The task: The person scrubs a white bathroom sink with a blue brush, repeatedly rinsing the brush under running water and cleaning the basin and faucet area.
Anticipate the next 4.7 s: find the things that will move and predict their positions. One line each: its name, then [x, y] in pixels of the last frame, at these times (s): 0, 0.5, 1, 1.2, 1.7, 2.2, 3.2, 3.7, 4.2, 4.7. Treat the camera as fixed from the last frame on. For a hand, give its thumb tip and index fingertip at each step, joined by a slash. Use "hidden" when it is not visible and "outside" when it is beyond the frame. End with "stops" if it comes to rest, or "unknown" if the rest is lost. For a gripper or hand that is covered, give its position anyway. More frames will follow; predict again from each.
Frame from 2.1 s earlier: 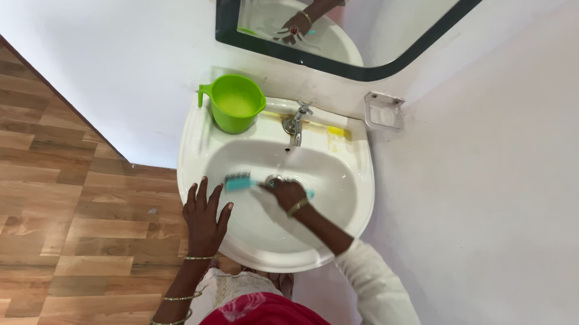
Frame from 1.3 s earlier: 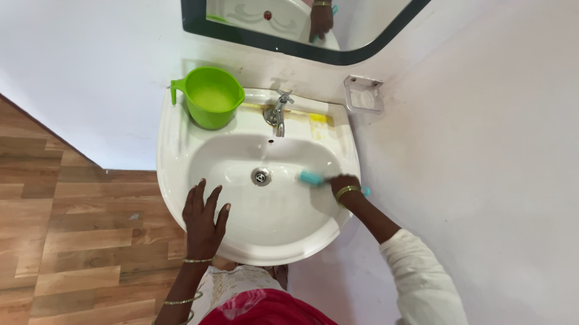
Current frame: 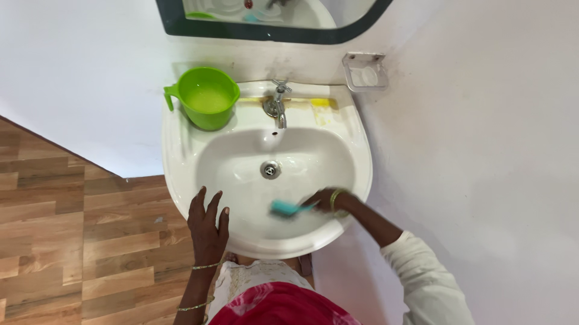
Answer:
blue scrub brush: [308, 208] [302, 177] [294, 170] [291, 170] [296, 175] [293, 143] [247, 190] [258, 198] [270, 190] [276, 188]
left hand: [227, 208]/[220, 193] [227, 210]/[219, 195] [243, 211]/[236, 194] [239, 213]/[231, 197] [223, 215]/[213, 199] [227, 210]/[218, 193] [219, 220]/[212, 202] [231, 210]/[229, 193] [276, 104]/[281, 88] [281, 89]/[281, 87]
right hand: [318, 208]/[300, 205] [307, 184]/[294, 173] [298, 181]/[294, 177] [296, 178]/[293, 175] [303, 179]/[296, 178] [301, 147]/[286, 140] [257, 198]/[246, 187] [270, 199]/[257, 193] [281, 197]/[262, 188] [285, 197]/[269, 185]

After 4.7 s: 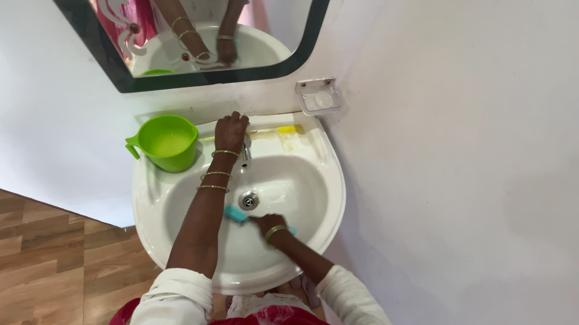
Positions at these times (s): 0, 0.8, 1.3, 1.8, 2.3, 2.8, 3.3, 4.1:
blue scrub brush: [256, 220] [264, 207] [267, 200] [284, 196] [288, 197] [298, 199] [301, 201] [255, 219]
chrome tap handle: [242, 121] [237, 118] [238, 123] [235, 123] [232, 130] [239, 129] [245, 128] [245, 128]
left hand: [245, 125]/[245, 123] [241, 121]/[240, 121] [236, 129]/[243, 125] [234, 127]/[239, 125] [222, 147]/[236, 135] [206, 256]/[216, 240] [192, 273]/[201, 257] [205, 249]/[211, 235]
right hand: [266, 229]/[248, 218] [274, 207]/[257, 198] [273, 206]/[257, 196] [289, 210]/[275, 193] [288, 207]/[286, 203] [297, 210]/[298, 205] [286, 207]/[298, 208] [263, 224]/[247, 221]

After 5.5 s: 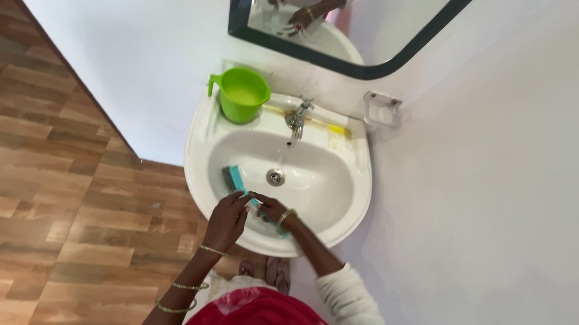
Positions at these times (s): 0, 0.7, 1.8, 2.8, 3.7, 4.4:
blue scrub brush: [250, 197] [265, 187] [301, 225] [245, 193] [278, 201] [300, 232]
left hand: [246, 209]/[250, 195] [257, 199]/[257, 186] [293, 233]/[293, 230] [250, 204]/[249, 203] [280, 214]/[279, 211] [291, 240]/[291, 236]
right hand: [256, 205]/[250, 191] [274, 195]/[274, 186] [349, 178]/[344, 167] [345, 182]/[338, 174] [311, 190]/[322, 168] [318, 189]/[325, 168]

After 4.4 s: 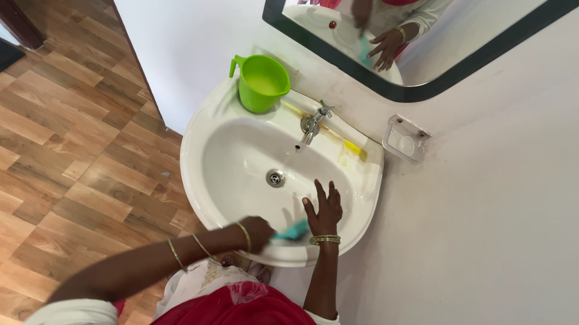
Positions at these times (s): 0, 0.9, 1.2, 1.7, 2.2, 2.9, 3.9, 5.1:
blue scrub brush: [271, 237] [299, 159] [244, 128] [236, 133] [232, 175] [294, 218] [268, 208] [282, 215]
left hand: [259, 242]/[261, 238] [290, 163]/[290, 158] [245, 135]/[242, 134] [235, 147]/[232, 144] [234, 198]/[234, 193] [288, 226]/[291, 220] [266, 222]/[265, 218] [267, 233]/[269, 232]
right hand: [303, 199]/[318, 181] [312, 198]/[323, 181] [321, 197]/[331, 181] [321, 192]/[328, 177] [326, 199]/[333, 184] [320, 196]/[327, 181] [282, 180]/[300, 165] [298, 191]/[314, 181]

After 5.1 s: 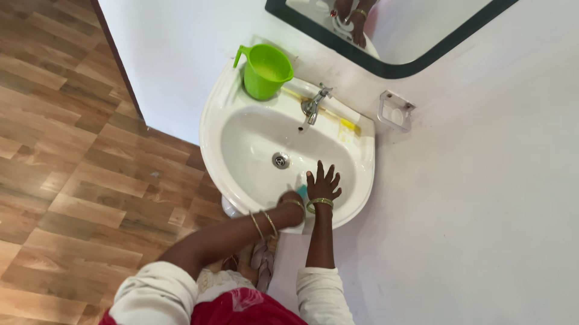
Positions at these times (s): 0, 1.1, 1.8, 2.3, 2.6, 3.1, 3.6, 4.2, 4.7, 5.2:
blue scrub brush: [294, 200] [291, 206] [260, 176] [256, 180] [249, 195] [240, 167] [245, 160] [252, 167] [247, 164] [251, 166]
left hand: [282, 220]/[284, 219] [282, 214]/[283, 211] [259, 190]/[259, 188] [256, 192]/[254, 188] [248, 207]/[252, 201] [236, 185]/[234, 179] [238, 178]/[238, 173] [250, 182]/[250, 179] [242, 179]/[241, 171] [253, 182]/[250, 176]
right hand: [306, 175]/[319, 164] [312, 178]/[326, 164] [315, 175]/[326, 161] [314, 175]/[324, 162] [310, 173]/[320, 160] [306, 173]/[315, 159] [308, 176]/[317, 163] [318, 180]/[327, 168] stops

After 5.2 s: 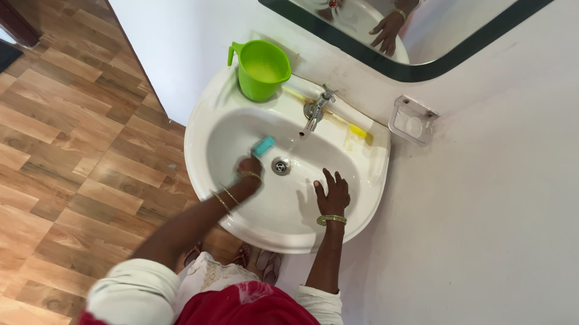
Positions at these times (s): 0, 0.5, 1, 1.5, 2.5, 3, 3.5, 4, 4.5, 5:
blue scrub brush: [252, 160] [249, 192] [264, 199] [265, 168] [337, 214] [288, 215] [285, 188] [289, 181] [338, 183] [314, 171]
left hand: [251, 176]/[249, 170] [243, 201]/[245, 198] [260, 213]/[259, 210] [263, 175]/[262, 154] [252, 172]/[254, 144] [253, 178]/[258, 153] [249, 179]/[255, 155] [248, 169]/[252, 145] [258, 168]/[258, 145] [270, 173]/[270, 151]
right hand: [314, 183]/[325, 170] [310, 180]/[321, 166] [309, 180]/[320, 167] [275, 182]/[270, 177] [339, 221]/[339, 220] [293, 221]/[287, 210] [294, 197]/[291, 186] [293, 190]/[289, 179] [338, 187]/[334, 177] [321, 177]/[313, 165]

